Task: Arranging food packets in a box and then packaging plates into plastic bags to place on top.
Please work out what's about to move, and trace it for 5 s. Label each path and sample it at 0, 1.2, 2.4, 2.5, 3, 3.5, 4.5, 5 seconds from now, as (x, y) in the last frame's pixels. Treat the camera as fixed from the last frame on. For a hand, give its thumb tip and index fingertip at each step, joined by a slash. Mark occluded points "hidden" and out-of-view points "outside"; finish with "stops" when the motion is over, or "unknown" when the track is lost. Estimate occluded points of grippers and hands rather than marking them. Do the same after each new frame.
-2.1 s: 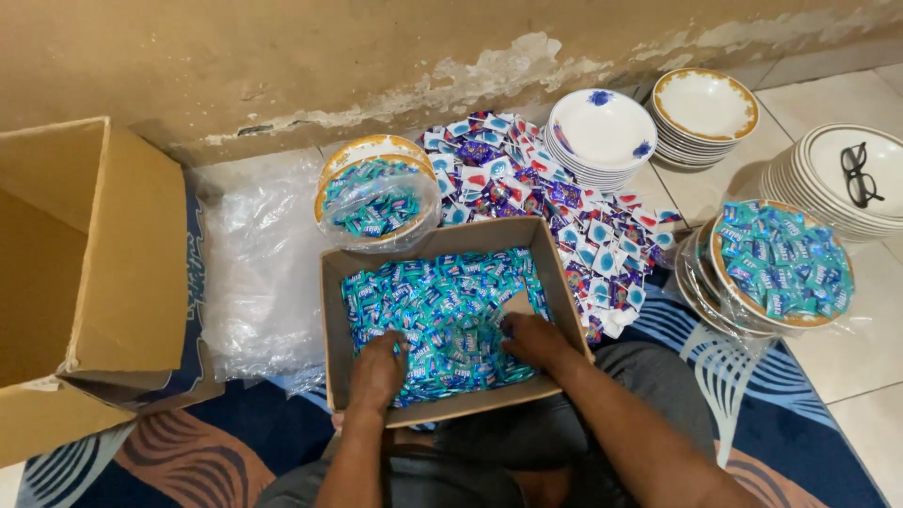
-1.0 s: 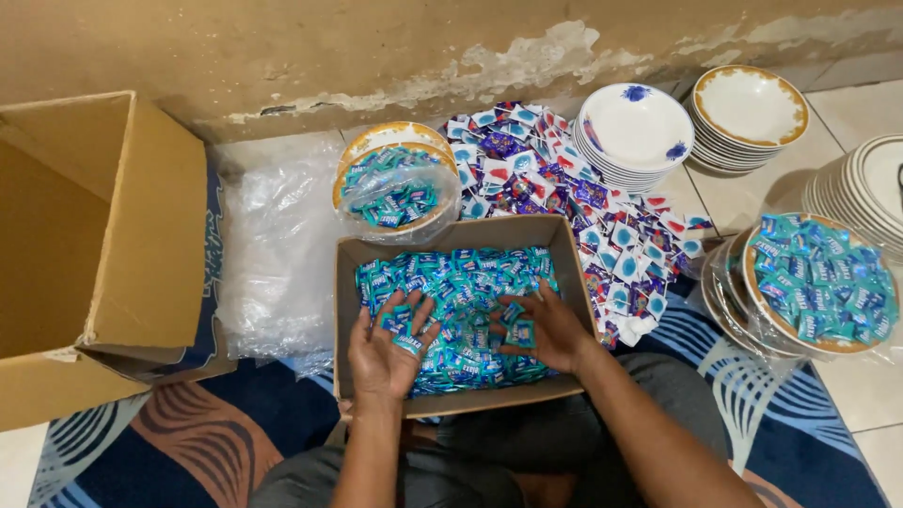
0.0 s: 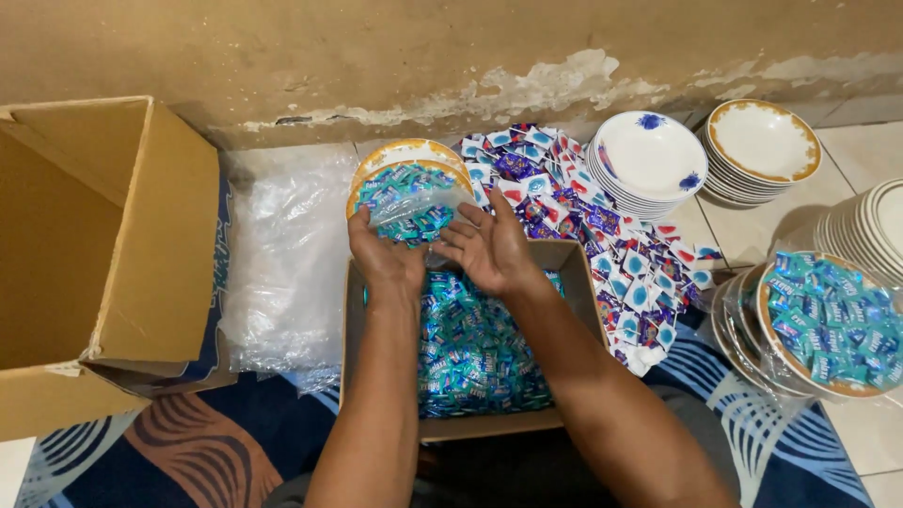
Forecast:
handful of teal candy packets: hidden hidden hidden (397, 353) hidden hidden (416, 368) hidden
left hand: (359, 187)/(371, 214) (388, 342)/(373, 336) (404, 341)/(400, 319) (392, 335)/(397, 323) (432, 387)/(436, 386) (400, 338)/(402, 341) (397, 331)/(418, 347) (371, 177)/(369, 200)
right hand: (494, 188)/(462, 207) (501, 378)/(495, 377) (516, 368)/(511, 365) (515, 352)/(509, 352) (550, 328)/(550, 315) (512, 358)/(519, 349) (500, 383)/(505, 390) (464, 170)/(451, 194)

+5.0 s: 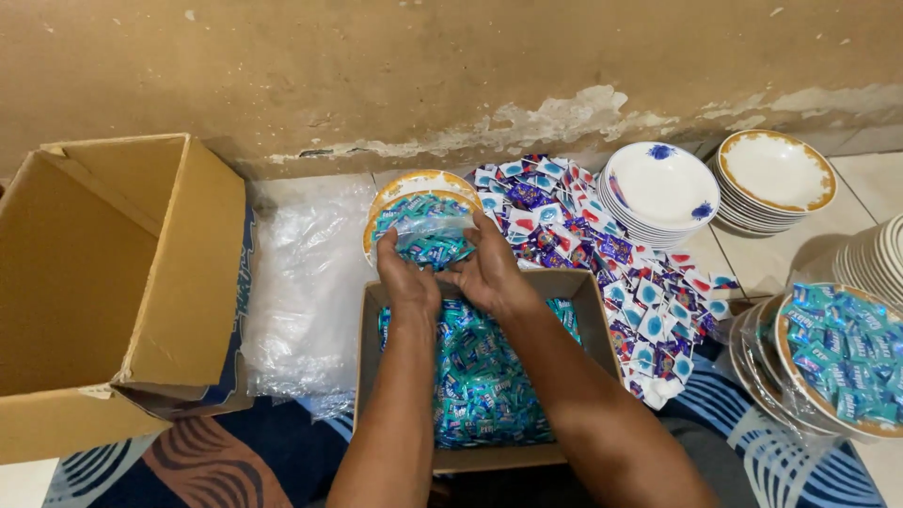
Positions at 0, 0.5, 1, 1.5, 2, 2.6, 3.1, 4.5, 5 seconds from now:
handful of teal candy packets: hidden hidden hidden hidden hidden hidden (440, 388) (428, 361) hidden
handful of teal candy packets: hidden hidden hidden hidden (549, 379) (551, 372) (553, 365) (517, 354) hidden
left hand: (390, 210)/(387, 230) (434, 387)/(431, 355) (431, 374)/(424, 385) (455, 442)/(456, 413) (440, 399)/(446, 395) (438, 397)/(446, 377) (449, 389)/(441, 377) (393, 342)/(430, 330) (390, 225)/(406, 236)
right hand: (477, 203)/(465, 224) (546, 332)/(531, 331) (527, 405)/(525, 377) (527, 383)/(532, 395) (554, 358)/(545, 362) (525, 382)/(524, 389) (586, 338)/(540, 345) (524, 312)/(515, 336) (499, 204)/(467, 230)

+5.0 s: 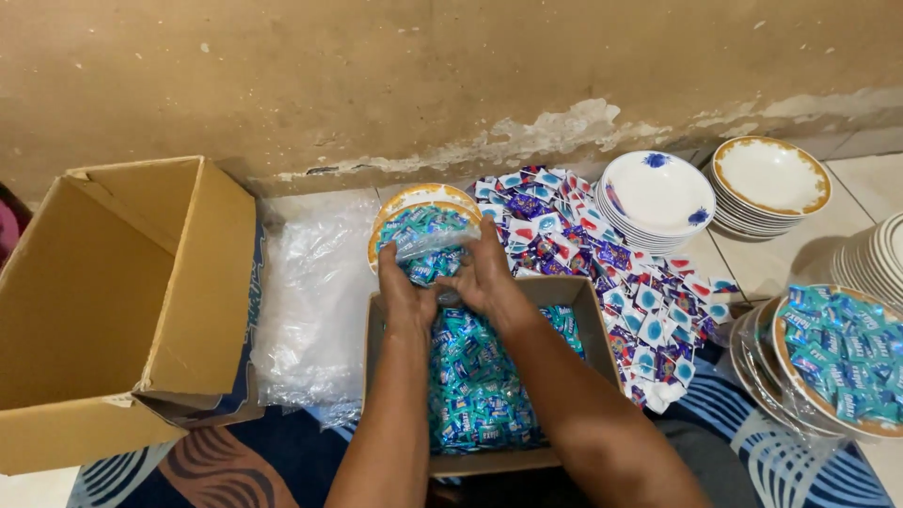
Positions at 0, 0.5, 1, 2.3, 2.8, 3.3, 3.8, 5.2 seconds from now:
handful of teal candy packets: hidden hidden hidden hidden hidden hidden (551, 366) (530, 399)
left hand: (389, 235)/(405, 245) (374, 275)/(375, 275) (353, 306)/(367, 294) (464, 448)/(475, 419) (434, 383)/(430, 369) (410, 367)/(411, 372) (449, 420)/(451, 412) (399, 351)/(422, 354)
right hand: (492, 212)/(464, 237) (428, 283)/(418, 289) (432, 299)/(430, 304) (511, 415)/(519, 419) (537, 377)/(535, 391) (517, 389)/(524, 398) (551, 353)/(547, 353) (526, 386)/(515, 382)

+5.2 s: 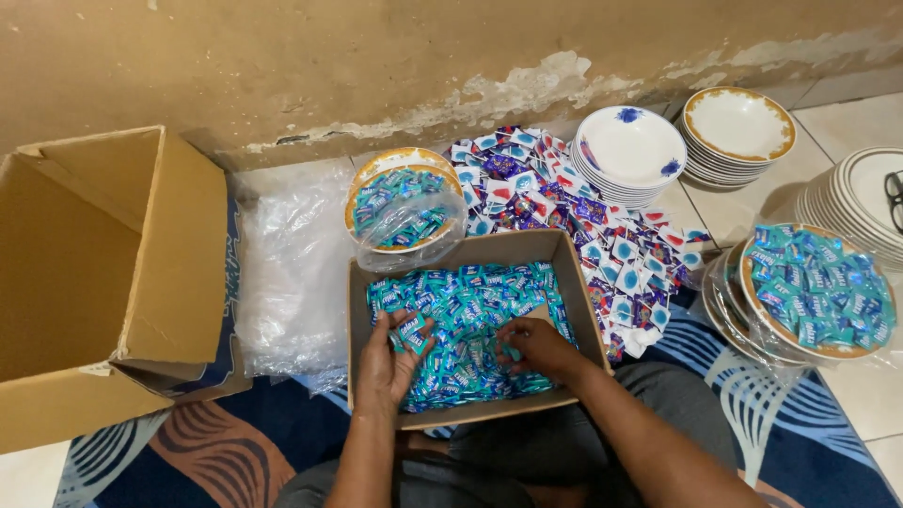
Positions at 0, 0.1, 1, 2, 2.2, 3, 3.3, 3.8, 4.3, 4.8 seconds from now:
handful of teal candy packets: (511, 350) (494, 332) hidden hidden hidden hidden hidden hidden hidden hidden
left hand: (381, 312)/(404, 314) (380, 299)/(405, 301) (415, 317)/(416, 321) (426, 351)/(421, 353) (408, 337)/(408, 337) (418, 374)/(424, 376) (417, 344)/(415, 354) (380, 339)/(381, 319) (413, 363)/(416, 356) (394, 332)/(398, 314)
right hand: (507, 337)/(496, 335) (493, 315)/(482, 318) (497, 313)/(498, 318) (521, 341)/(510, 344) (497, 397)/(497, 392) (560, 283)/(516, 300) (524, 312)/(526, 323) (516, 348)/(512, 339) (545, 292)/(529, 307) (564, 282)/(528, 302)

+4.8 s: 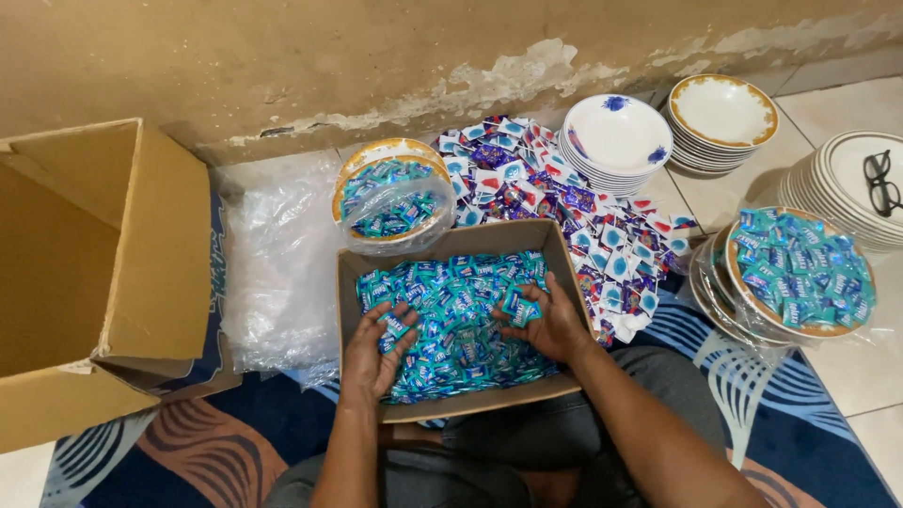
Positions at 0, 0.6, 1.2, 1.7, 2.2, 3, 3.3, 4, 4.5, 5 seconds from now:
gold-rimmed plate of teal candy: (392, 199) (392, 199) (392, 199) (388, 194) (399, 206) (450, 356) (453, 370) (455, 378) (455, 378) (453, 359)
clear plastic bag: (398, 212) (398, 212) (396, 212) (394, 199) (402, 194) (453, 367) (459, 400) (480, 439) (480, 445) (480, 421)
handful of teal candy packets: (519, 306) (445, 254) hidden hidden hidden hidden hidden hidden hidden hidden
handful of teal candy packets: (392, 329) (389, 254) hidden hidden hidden hidden hidden hidden hidden hidden
left hand: (385, 325)/(388, 307) (349, 240)/(372, 237) (330, 222)/(326, 238) (336, 211)/(339, 207) (319, 195)/(323, 184) (396, 392)/(398, 395) (414, 451)/(413, 448) outside outside (388, 353)/(396, 373)
right hand: (554, 271)/(519, 292) (475, 214)/(440, 235) (449, 200)/(468, 182) (443, 176)/(441, 173) (475, 147)/(473, 133) (515, 349)/(522, 351) (537, 394)/(544, 396) (592, 468)/(603, 473) (595, 457)/(595, 462) (509, 351)/(514, 356)

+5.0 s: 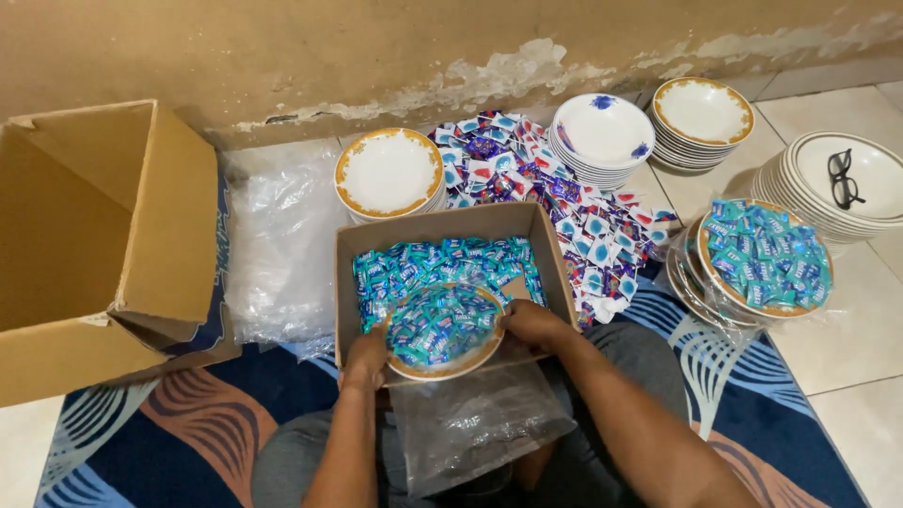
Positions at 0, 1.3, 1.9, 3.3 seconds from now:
gold-rimmed plate of teal candy: (443, 330) (441, 322) (432, 316) (460, 297)
clear plastic bag: (467, 388) (518, 339) (515, 325) (455, 319)
left hand: (383, 324)/(390, 345) (366, 312)/(394, 309) (354, 314)/(384, 304) (348, 310)/(378, 309)
right hand: (496, 324)/(500, 329) (524, 184)/(497, 219) (578, 244)/(586, 253) (513, 270)/(506, 276)

